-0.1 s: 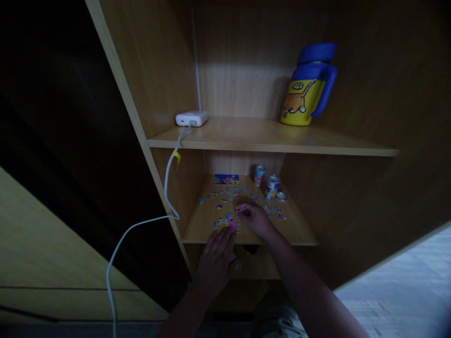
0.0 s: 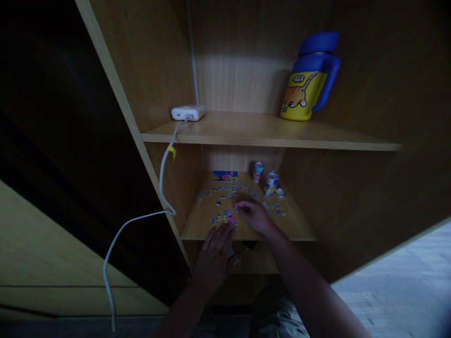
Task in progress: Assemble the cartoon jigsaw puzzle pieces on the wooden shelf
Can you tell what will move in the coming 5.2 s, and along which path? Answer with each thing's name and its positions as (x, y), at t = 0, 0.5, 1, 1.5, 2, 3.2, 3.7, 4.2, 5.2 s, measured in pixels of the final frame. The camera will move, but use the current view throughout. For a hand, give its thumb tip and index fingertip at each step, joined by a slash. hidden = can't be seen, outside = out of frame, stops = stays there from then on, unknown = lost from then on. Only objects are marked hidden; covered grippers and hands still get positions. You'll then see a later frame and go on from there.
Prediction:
small pink jigsaw puzzle piece: (237, 207) (235, 214) (234, 213) (235, 213) (234, 217) hidden hidden hidden hidden
left hand: (232, 252)/(236, 230) (230, 252)/(236, 230) (230, 251)/(236, 230) (230, 252)/(236, 230) (232, 252)/(236, 231) (233, 251)/(233, 235) (230, 254)/(233, 242) (230, 251)/(234, 239) (229, 247)/(236, 228)
right hand: (236, 210)/(234, 209) (234, 215)/(232, 215) (234, 214)/(232, 215) (235, 215)/(232, 215) (235, 217)/(233, 218) (215, 222)/(215, 224) unknown

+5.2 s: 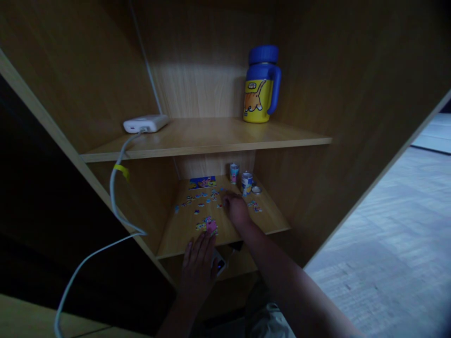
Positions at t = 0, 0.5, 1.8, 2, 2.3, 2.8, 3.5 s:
right hand: (220, 203)/(223, 200) (220, 203)/(222, 201) (243, 208)/(245, 209) (244, 208)/(246, 210) (237, 210)/(238, 210) (233, 214)/(234, 213) (243, 214)/(239, 213)

